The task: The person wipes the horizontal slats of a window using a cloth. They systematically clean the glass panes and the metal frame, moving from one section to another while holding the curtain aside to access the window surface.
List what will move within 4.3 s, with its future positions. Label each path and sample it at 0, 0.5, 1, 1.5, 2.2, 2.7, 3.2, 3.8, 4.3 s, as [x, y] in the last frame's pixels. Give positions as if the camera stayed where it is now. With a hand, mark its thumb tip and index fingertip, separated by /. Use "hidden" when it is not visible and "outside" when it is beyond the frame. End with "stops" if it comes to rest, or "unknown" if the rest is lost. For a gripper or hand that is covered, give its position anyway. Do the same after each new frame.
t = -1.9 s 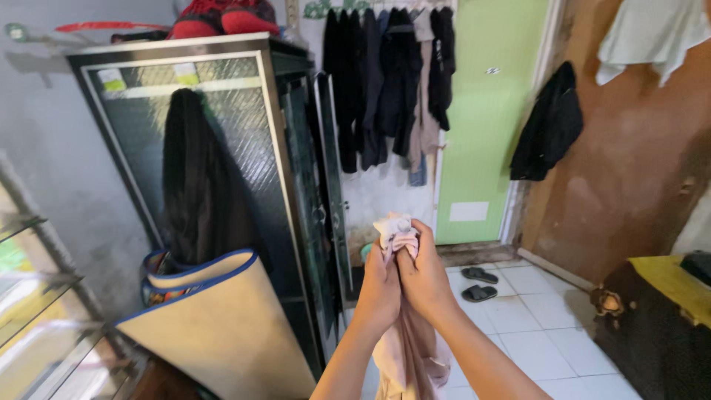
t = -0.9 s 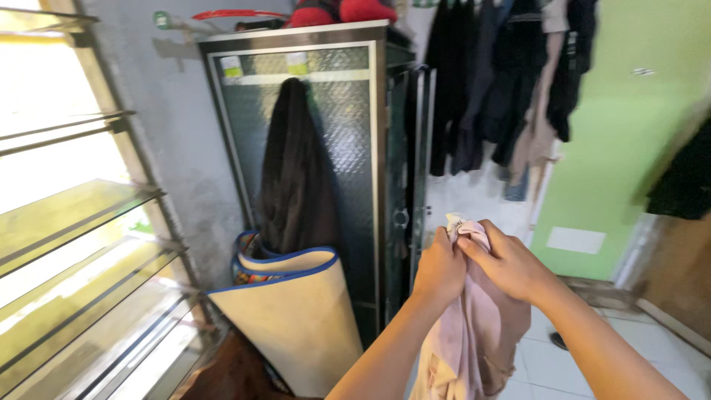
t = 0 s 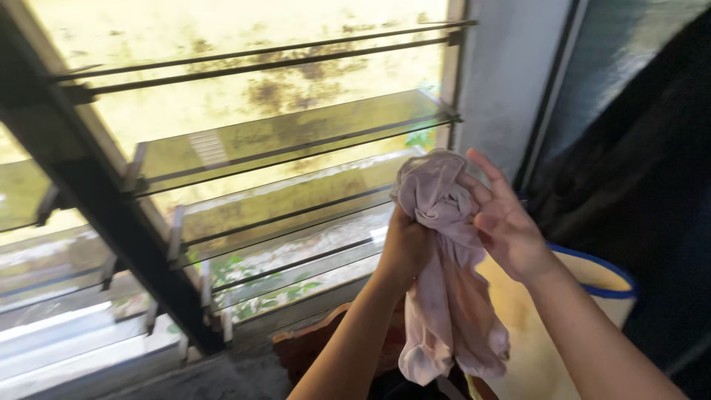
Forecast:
pale pink cloth: [447, 264] [375, 222] [343, 202] [335, 222] [281, 249] [280, 257] [314, 230] [315, 330] [342, 328]
left hand: [430, 219]/[440, 193] [334, 199]/[342, 185] [294, 180]/[297, 171] [259, 187]/[266, 170] [213, 212]/[228, 202] [206, 211]/[229, 208] [267, 201]/[277, 191] [295, 291]/[299, 279] [341, 376]/[334, 361]
right hand: [475, 224]/[469, 156] [424, 141]/[420, 142] [290, 143]/[279, 134] [274, 148]/[268, 140] [209, 180]/[220, 179] [192, 166]/[214, 150] [277, 140]/[286, 142] [316, 320]/[320, 276] [342, 298]/[345, 282]

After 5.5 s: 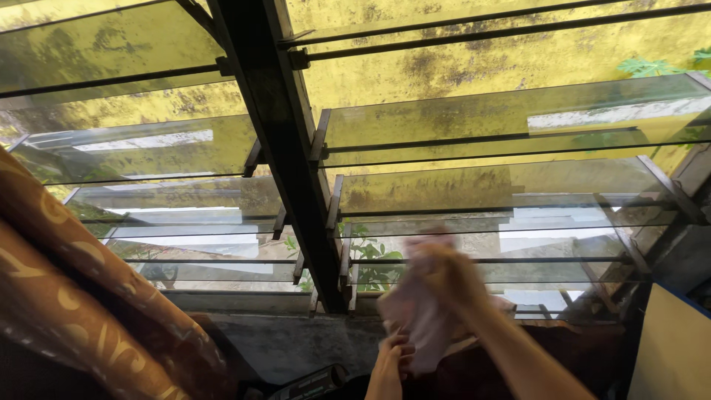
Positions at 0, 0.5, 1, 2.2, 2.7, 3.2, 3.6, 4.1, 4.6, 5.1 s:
pale pink cloth: [424, 306] [421, 297] [530, 288] [536, 288] [529, 302] [522, 275] [484, 292] [494, 301] [501, 287] [528, 284]
left hand: [395, 344]/[406, 337] [409, 355]/[423, 355] [416, 355]/[432, 353] [436, 272]/[430, 249] [433, 264]/[433, 249] [432, 262]/[434, 250] [430, 263]/[431, 250] [425, 267]/[426, 253] [426, 268]/[426, 254] [428, 265]/[429, 249]
right hand: [420, 258]/[421, 250] [391, 259]/[384, 250] [463, 232]/[469, 221] [485, 234]/[496, 223] [526, 236]/[539, 222] [511, 239]/[516, 221] [458, 261]/[456, 240] [451, 252]/[444, 234] [467, 225]/[467, 205] [522, 220]/[537, 195]

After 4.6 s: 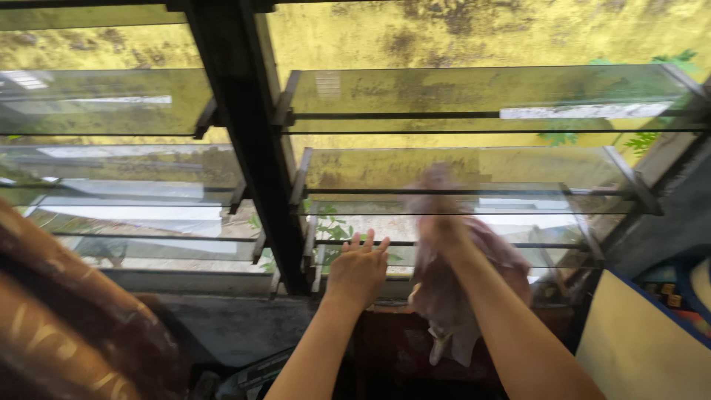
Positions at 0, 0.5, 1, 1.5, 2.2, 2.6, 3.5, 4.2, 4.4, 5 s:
pale pink cloth: [458, 272] [484, 269] [510, 281] [485, 301] [498, 283] [443, 297] [409, 271] [403, 280] [405, 287] [413, 311]
left hand: [385, 254]/[386, 239] [388, 251]/[390, 235] [387, 250]/[389, 233] [386, 250]/[387, 234] [389, 248]/[388, 231] [369, 251]/[371, 241] [363, 265]/[354, 237] [370, 265]/[355, 238] [374, 261]/[354, 237] [374, 257]/[353, 234]
right hand: [429, 210]/[429, 190] [481, 207]/[496, 183] [509, 223]/[530, 214] [502, 219]/[531, 213] [463, 209]/[473, 196] [428, 250]/[424, 227] [390, 229]/[396, 201] [387, 229]/[387, 204] [390, 233]/[389, 212] [441, 279]/[435, 269]

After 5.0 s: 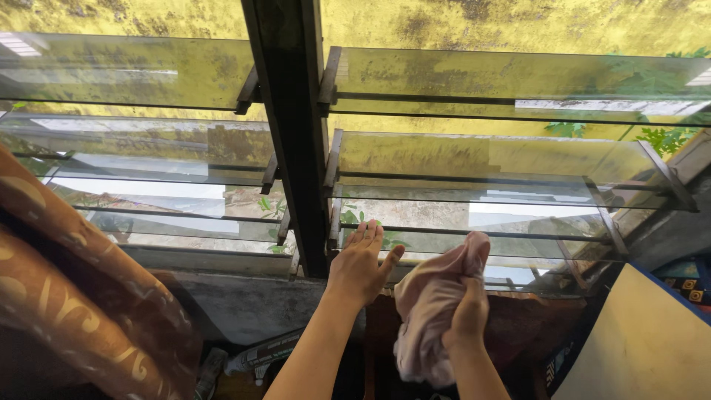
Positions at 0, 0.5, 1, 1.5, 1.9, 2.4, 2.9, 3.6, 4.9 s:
pale pink cloth: [433, 306] [400, 296] [387, 293] [390, 292] [391, 293] [416, 325] [429, 299] [509, 328] [486, 307]
left hand: [402, 249]/[377, 225] [397, 249]/[378, 226] [387, 247]/[379, 229] [389, 248]/[378, 230] [388, 248]/[378, 230] [387, 247]/[376, 229] [386, 246]/[378, 230] [390, 248]/[381, 229] [393, 251]/[382, 228]
right hand: [464, 274]/[457, 263] [422, 266]/[404, 255] [397, 266]/[386, 252] [400, 267]/[387, 257] [402, 268]/[389, 261] [450, 291]/[420, 289] [445, 279]/[429, 266] [533, 295]/[517, 279] [509, 276]/[497, 267]

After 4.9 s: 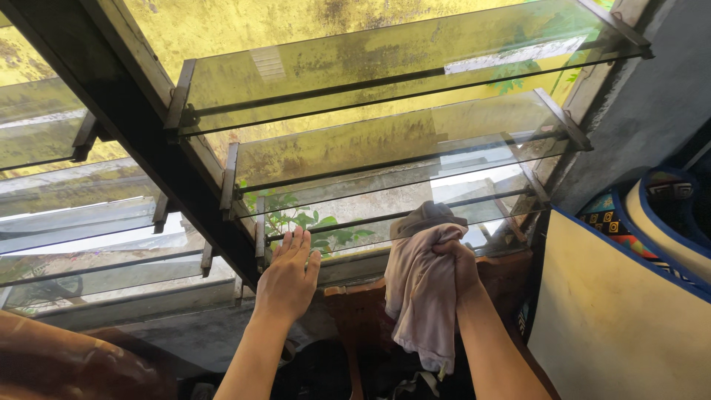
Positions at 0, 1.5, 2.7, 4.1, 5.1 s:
pale pink cloth: [424, 283] [418, 279] [410, 270] [440, 280] [456, 230]
left hand: [315, 253]/[304, 232] [313, 252]/[302, 234] [321, 253]/[293, 238] stops
right hand: [440, 248]/[428, 241] [434, 251]/[421, 245] [431, 243]/[423, 238] [465, 219]/[466, 220] [397, 166]/[400, 155]

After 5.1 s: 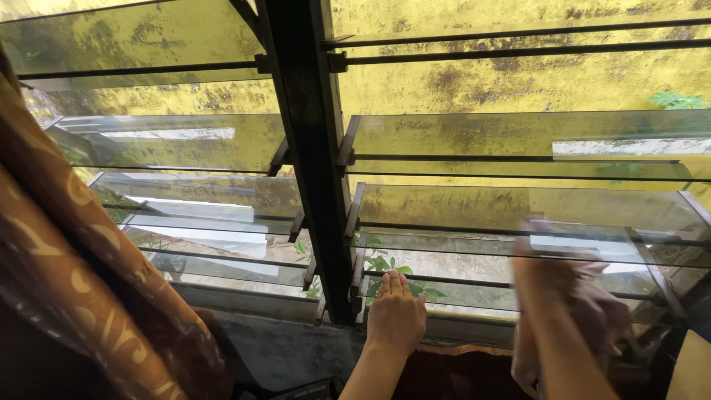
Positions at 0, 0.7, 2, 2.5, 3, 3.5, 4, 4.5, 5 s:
pale pink cloth: [578, 311] [579, 351] [353, 354] [355, 332] [355, 331] [355, 328] [363, 333] [321, 42] [324, 64]
left hand: [422, 298]/[399, 276] [409, 299]/[397, 276] [347, 305]/[352, 320] [373, 306]/[352, 317] [370, 300]/[348, 325] [363, 300]/[346, 314] [361, 350]/[351, 309] [309, 15]/outside [308, 8]/outside
right hand: [521, 231]/[525, 222] [571, 271]/[585, 273] [376, 308]/[358, 315] [363, 297]/[355, 307] [367, 299]/[359, 310] [369, 296]/[355, 308] [380, 286]/[386, 291] [318, 2]/outside outside

